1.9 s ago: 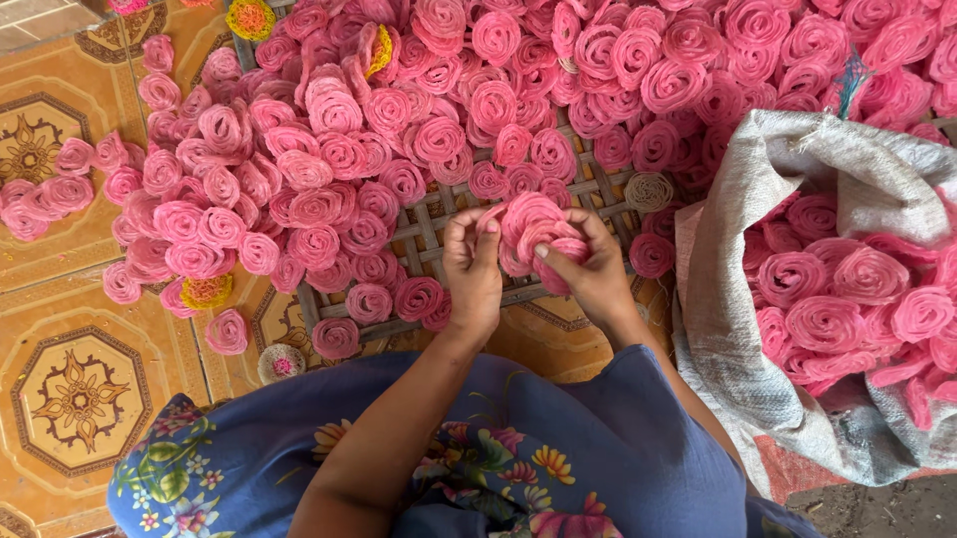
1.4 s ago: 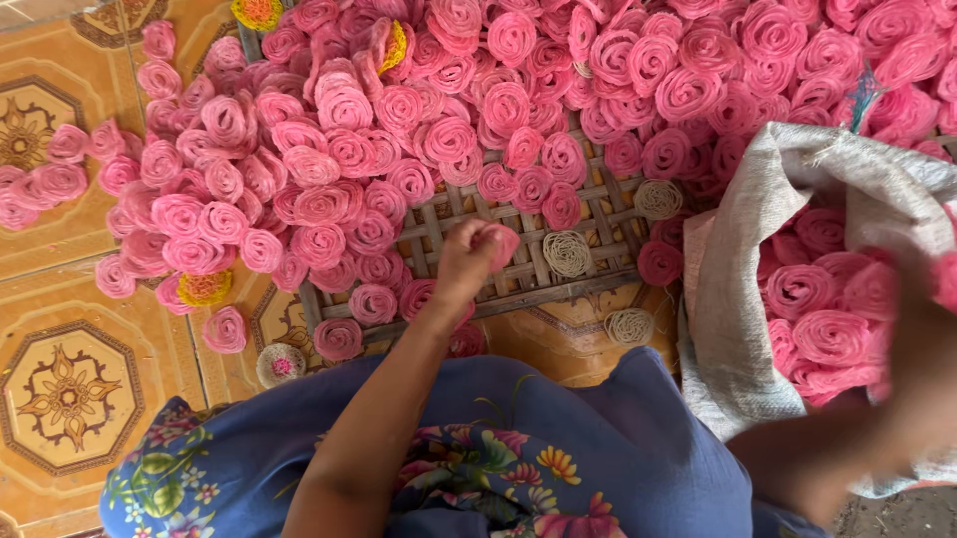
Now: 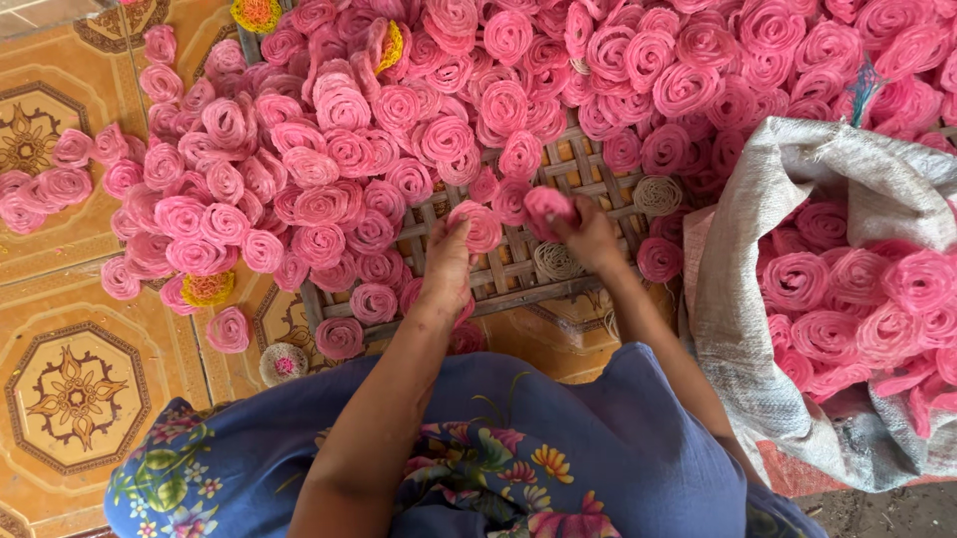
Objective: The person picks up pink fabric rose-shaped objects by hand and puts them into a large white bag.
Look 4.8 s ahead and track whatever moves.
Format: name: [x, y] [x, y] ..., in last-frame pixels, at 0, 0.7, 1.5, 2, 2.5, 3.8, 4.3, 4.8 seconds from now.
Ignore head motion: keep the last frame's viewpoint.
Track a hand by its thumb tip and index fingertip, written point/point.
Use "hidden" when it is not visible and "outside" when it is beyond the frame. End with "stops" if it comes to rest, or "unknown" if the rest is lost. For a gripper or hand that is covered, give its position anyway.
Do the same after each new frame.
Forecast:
bunch of pink roses: [549, 211] [657, 254] hidden hidden hidden hidden hidden hidden
bunch of pink roses: hidden [518, 208] [517, 208] [442, 218] [439, 220] hidden hidden hidden
pink rose: hidden [526, 158] [526, 158] [464, 139] [504, 154] hidden hidden hidden
left hand: [466, 217]/[466, 214] [600, 236]/[646, 236] [531, 237]/[491, 170] [477, 232]/[419, 200] [472, 234]/[401, 197] [473, 210]/[421, 158] [460, 181]/[434, 118] [435, 193]/[436, 184]
right hand: [558, 213]/[562, 201] [664, 261]/[681, 222] [522, 165]/[558, 117] [463, 137]/[465, 124] [510, 143]/[506, 140] [826, 205]/[891, 174] [509, 142]/[477, 108] [559, 151]/[545, 133]

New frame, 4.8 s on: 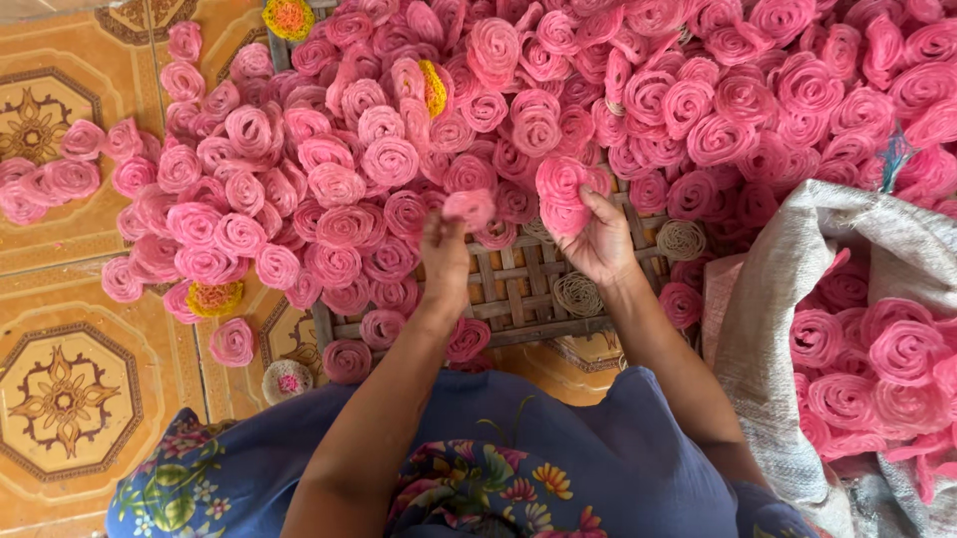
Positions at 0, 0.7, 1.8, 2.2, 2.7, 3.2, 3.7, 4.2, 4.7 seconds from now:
bunch of pink roses: [565, 194] [449, 246] hidden hidden hidden hidden hidden hidden hidden
bunch of pink roses: hidden hidden hidden hidden [475, 219] [486, 210] [449, 199] [583, 251] [637, 303]
pink rose: hidden hidden hidden [486, 239] [543, 216] [575, 225] [499, 264] hidden hidden
left hand: [459, 217]/[461, 209] [415, 223]/[444, 226] [408, 226]/[353, 216] [348, 240]/[283, 243] [475, 240]/[465, 215] [463, 231]/[472, 227] [418, 216]/[424, 217] [561, 253]/[561, 235] [623, 318]/[608, 221]
right hand: [586, 189]/[572, 171] [509, 218]/[517, 190] unknown

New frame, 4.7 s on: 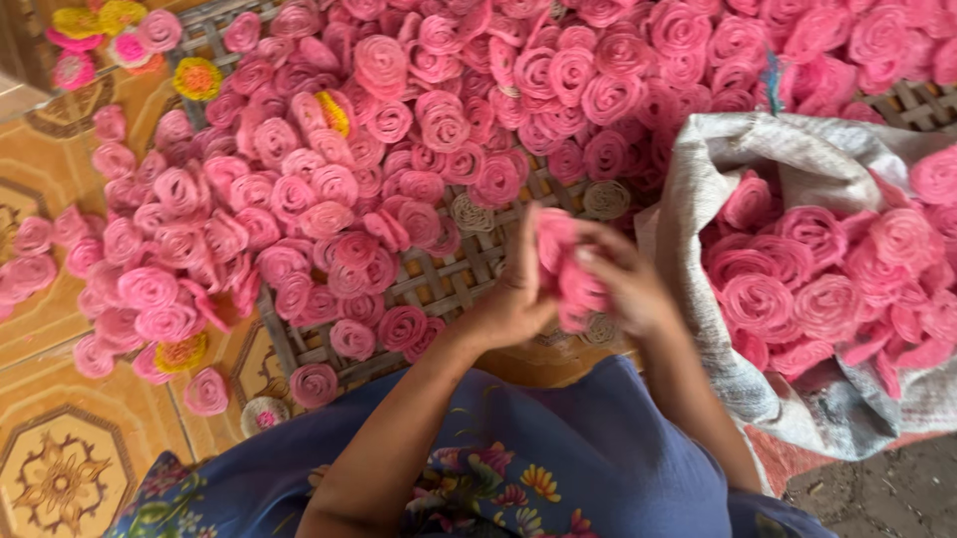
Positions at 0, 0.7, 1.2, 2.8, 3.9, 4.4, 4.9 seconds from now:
bunch of pink roses: hidden hidden [450, 198] [875, 218] hidden hidden hidden
bunch of pink roses: hidden hidden hidden [442, 243] [530, 219] hidden hidden
left hand: [559, 283]/[516, 194] [395, 253]/[380, 199] [382, 235]/[378, 231] [442, 242]/[435, 233] [520, 229]/[500, 195] [461, 257]/[436, 217] [436, 210]/[399, 151]
right hand: [587, 251]/[575, 225] [416, 236]/[419, 157] [456, 210]/[450, 185] [745, 179]/[819, 140] [555, 217]/[552, 183] [583, 188]/[594, 137] [474, 178]/[458, 142]

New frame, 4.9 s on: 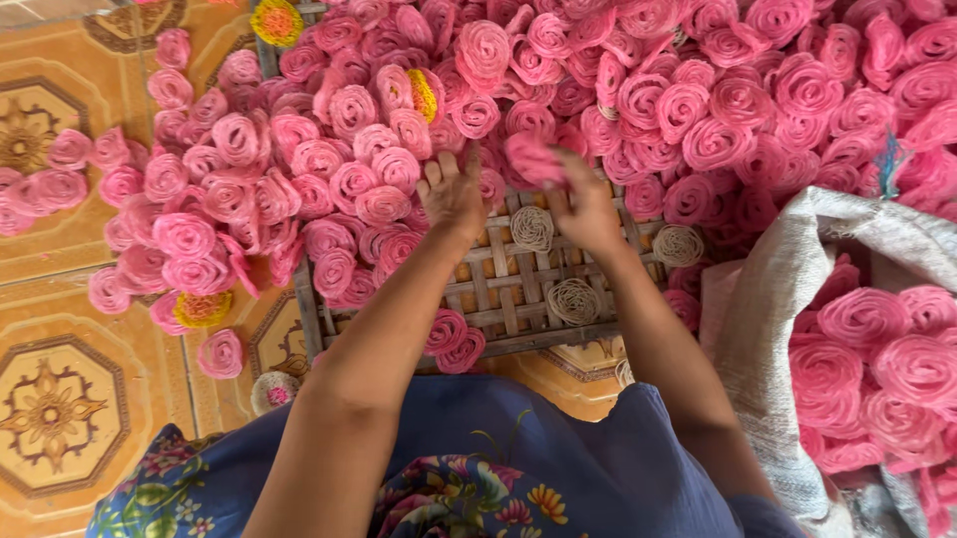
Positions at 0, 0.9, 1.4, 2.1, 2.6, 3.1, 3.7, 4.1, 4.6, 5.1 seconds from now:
bunch of pink roses: [534, 158] [561, 234] [589, 242] hidden hidden hidden hidden hidden hidden hidden
bunch of pink roses: hidden hidden hidden hidden [541, 137] [566, 189] [566, 233] hidden hidden hidden
bunch of pink roses: hidden hidden hidden hidden hidden hidden hidden hidden [421, 260] [385, 233]
pink rose: hidden hidden hidden hidden hidden hidden hidden [488, 288] [492, 283] [458, 279]
left hand: [491, 209]/[470, 141] [514, 240]/[512, 232] [565, 278]/[564, 242] [456, 232]/[459, 180] [443, 241]/[457, 186] [471, 234]/[461, 229] [532, 243]/[533, 239] [445, 238]/[418, 201] [441, 295]/[412, 227] [375, 233]/[365, 209]
right hand: [546, 189]/[541, 151] [624, 253]/[598, 211] [634, 254]/[619, 221] [516, 228]/[508, 180] [557, 124]/[561, 124] [577, 198]/[580, 193] [599, 236]/[591, 215] unknown

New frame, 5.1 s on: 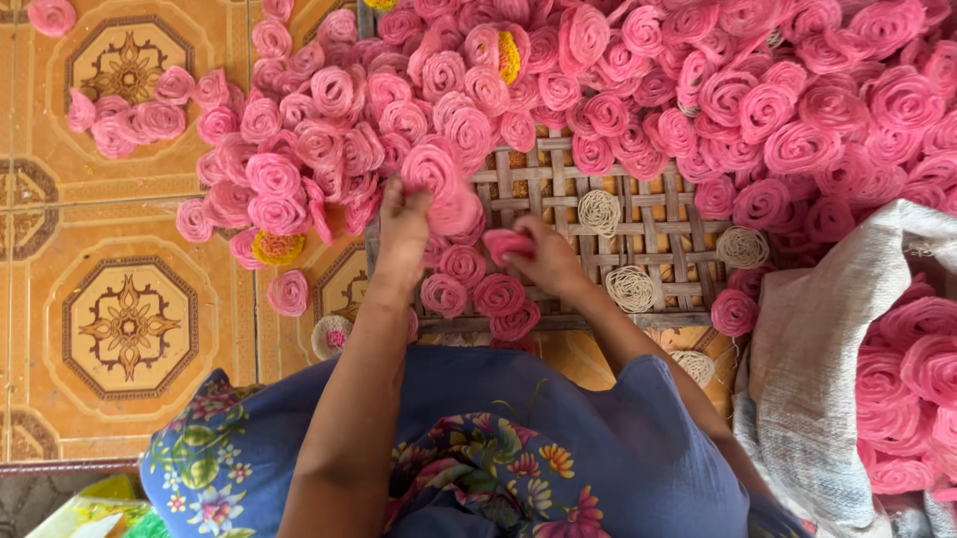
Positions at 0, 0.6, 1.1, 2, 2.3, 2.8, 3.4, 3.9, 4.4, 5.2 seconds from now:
bunch of pink roses: [441, 190] [584, 240] [610, 248] hidden hidden hidden hidden hidden hidden hidden
pink rose: [507, 245] [657, 249] [622, 269] hidden hidden hidden hidden hidden hidden hidden
bunch of pink roses: hidden hidden [457, 204] [457, 204] [457, 204] [470, 195] [552, 202] [530, 191] [510, 161] hidden
left hand: [433, 188]/[425, 163] [563, 236]/[580, 212] [578, 226]/[586, 212] [459, 278]/[471, 262] [471, 281]/[491, 234] [459, 290]/[481, 229] [519, 217]/[507, 198] [484, 197]/[476, 194] [493, 141]/[513, 148] [461, 241]/[443, 194]
right hand: [507, 257]/[518, 222] [673, 238]/[658, 218] [645, 259]/[632, 231] [682, 254]/[700, 219] [543, 329]/[496, 285] [485, 192]/[495, 174] [598, 188]/[577, 181] [537, 185]/[552, 171] [540, 143]/[527, 135] [474, 243]/[481, 198]

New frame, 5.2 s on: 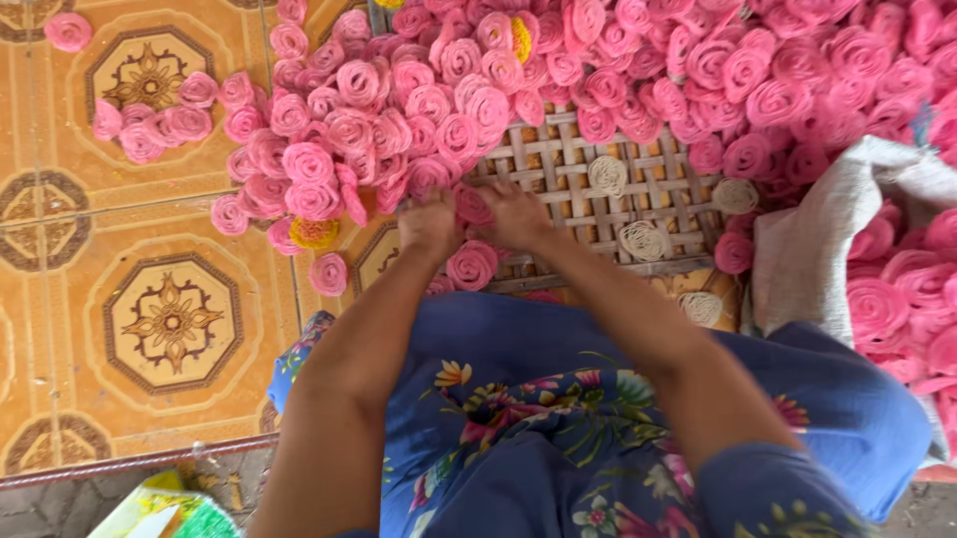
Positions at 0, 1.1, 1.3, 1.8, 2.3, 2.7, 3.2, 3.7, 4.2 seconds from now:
large white woven sack: [870, 276] [870, 276] [870, 276] [870, 276] [870, 276] [870, 276] [870, 276] [870, 276] outside
bunch of pink roses: [473, 205] [522, 193] [528, 170] [548, 152] [517, 192] [535, 128] outside outside hidden
pink rose: hidden [444, 166] [463, 157] [484, 155] [498, 167] [511, 179] [512, 212] [686, 228] [771, 211]
left hand: [462, 237]/[441, 192] [458, 176]/[439, 151] [477, 179]/[447, 165] [477, 154]/[464, 138] [501, 182]/[516, 181] [496, 153]/[519, 160] [510, 210]/[517, 190] [690, 227]/[693, 198] [753, 223]/[767, 197]
right hand: [477, 237]/[480, 193] [517, 199]/[536, 170] [529, 179]/[553, 145] [557, 163]/[566, 128] [525, 205]/[544, 146] [550, 147]/[565, 99] outside outside outside

